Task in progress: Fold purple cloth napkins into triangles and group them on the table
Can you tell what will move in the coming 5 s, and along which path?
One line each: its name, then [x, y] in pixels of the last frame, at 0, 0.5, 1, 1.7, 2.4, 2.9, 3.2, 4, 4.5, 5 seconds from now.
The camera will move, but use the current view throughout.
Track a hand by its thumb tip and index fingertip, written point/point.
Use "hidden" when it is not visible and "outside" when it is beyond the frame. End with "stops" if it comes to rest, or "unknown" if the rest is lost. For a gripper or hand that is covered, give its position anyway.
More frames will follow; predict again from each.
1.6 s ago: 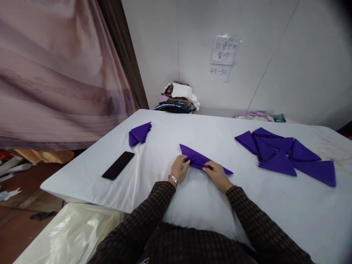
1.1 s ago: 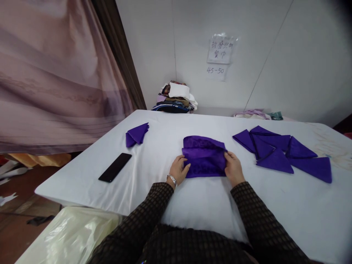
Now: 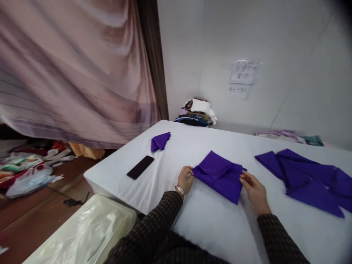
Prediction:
purple cloth napkin: [218, 176] [216, 181] [215, 186] [214, 188] [210, 187] [209, 187] [210, 186] [217, 185] [211, 180] [206, 177]
left hand: [191, 176]/[193, 176] [187, 175]/[187, 175] [188, 172]/[188, 169] [190, 173]/[189, 168] [188, 169]/[187, 170] [186, 169]/[185, 163] [183, 169]/[185, 165] [190, 170]/[188, 165] [185, 167]/[183, 167] [170, 163]/[168, 160]
right hand: [241, 179]/[242, 172] [233, 198]/[229, 189] [227, 183]/[224, 176] [233, 183]/[229, 179] [214, 194]/[209, 189] [209, 188]/[207, 189] [222, 180]/[222, 182] [255, 188]/[265, 180] [244, 178]/[244, 176] [253, 186]/[253, 175]

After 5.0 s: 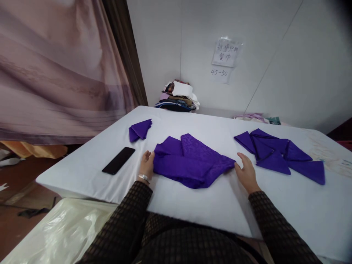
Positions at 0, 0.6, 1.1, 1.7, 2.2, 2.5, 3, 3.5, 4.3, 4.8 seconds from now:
purple cloth napkin: [192, 161] [191, 160] [193, 162] [187, 170] [188, 168] [188, 166] [191, 154] [195, 109] [203, 170] [214, 166]
left hand: [154, 153]/[151, 150] [195, 196]/[194, 173] [168, 175]/[175, 169] [151, 169]/[151, 165] [176, 195]/[181, 188] [169, 187]/[171, 180] [157, 136]/[154, 138] [130, 79]/[138, 82] [162, 181]/[168, 183] [209, 178]/[215, 177]
right hand: [234, 164]/[234, 154] [210, 184]/[204, 184] [218, 191]/[215, 192] [235, 184]/[227, 180] [237, 181]/[228, 178] [234, 182]/[233, 186] [228, 145]/[228, 150] [279, 106]/[267, 103] [250, 186]/[242, 186] [204, 188]/[201, 171]

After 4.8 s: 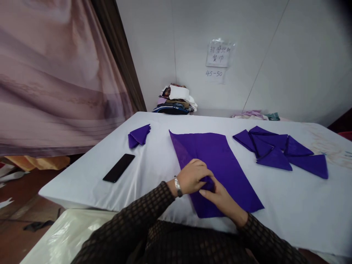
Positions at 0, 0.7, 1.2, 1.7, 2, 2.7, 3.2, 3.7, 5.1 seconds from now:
purple cloth napkin: [212, 167] [223, 176] [224, 177] [207, 167] [209, 161] [211, 168] [207, 170] [212, 170] [209, 170]
left hand: [208, 180]/[214, 178] [195, 160]/[196, 157] [200, 149]/[196, 144] [182, 149]/[178, 142] [187, 173]/[187, 168] [171, 156]/[171, 156] [169, 154]/[166, 150] [171, 159]/[170, 148] [171, 149]/[170, 148]
right hand: [203, 190]/[200, 173] [246, 197]/[238, 189] [259, 205]/[256, 204] [241, 179]/[235, 167] [239, 140]/[239, 133] [238, 192]/[236, 182] [238, 190]/[234, 180] [239, 192]/[234, 181] [238, 193]/[236, 178]

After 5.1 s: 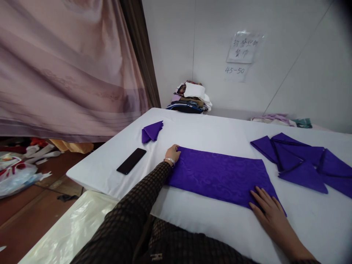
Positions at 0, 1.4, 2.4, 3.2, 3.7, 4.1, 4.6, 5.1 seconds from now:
purple cloth napkin: [220, 176] [214, 173] [210, 165] [212, 165] [212, 168] stops
left hand: [181, 148]/[180, 147] [180, 148]/[178, 147] [180, 142]/[178, 139] [206, 178]/[204, 165] [231, 185]/[228, 170] [198, 178]/[192, 163] [174, 169]/[168, 159] [185, 169]/[183, 159]
right hand: [252, 207]/[252, 191] [246, 168]/[250, 161] [246, 153]/[248, 146] [239, 191]/[243, 178] [249, 197]/[251, 182] [250, 200]/[252, 181] [238, 192]/[242, 178] [191, 190]/[192, 172]

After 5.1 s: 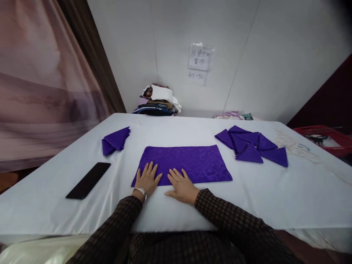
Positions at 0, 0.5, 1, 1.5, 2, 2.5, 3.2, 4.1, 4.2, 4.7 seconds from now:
left hand: [160, 174]/[157, 164] [160, 166]/[157, 160] [162, 154]/[156, 149] [163, 154]/[156, 149] [163, 154]/[157, 149] [159, 153]/[155, 148] [169, 189]/[168, 173] [130, 189]/[141, 182] [133, 190]/[145, 184] [163, 203]/[177, 197]
right hand: [167, 192]/[167, 174] [216, 178]/[218, 166] [205, 153]/[207, 148] [197, 160]/[198, 151] [189, 181]/[188, 167] [231, 191]/[233, 175] [206, 198]/[202, 183] [218, 175]/[210, 171] [219, 167]/[211, 164] [187, 199]/[176, 182]

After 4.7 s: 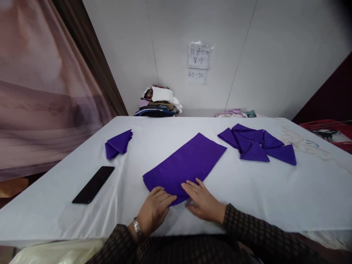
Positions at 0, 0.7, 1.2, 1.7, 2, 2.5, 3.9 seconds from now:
purple cloth napkin: [186, 167] [199, 164] [203, 161] [203, 161] stops
left hand: [168, 207]/[182, 200] [174, 151]/[182, 164] [185, 154]/[184, 152] [181, 156]/[182, 150] stops
right hand: [192, 202]/[181, 184] [215, 160]/[212, 160] [218, 157]/[217, 153] [218, 155]/[217, 152] [220, 156]/[218, 152] [219, 156]/[221, 149] [222, 154]/[223, 154]

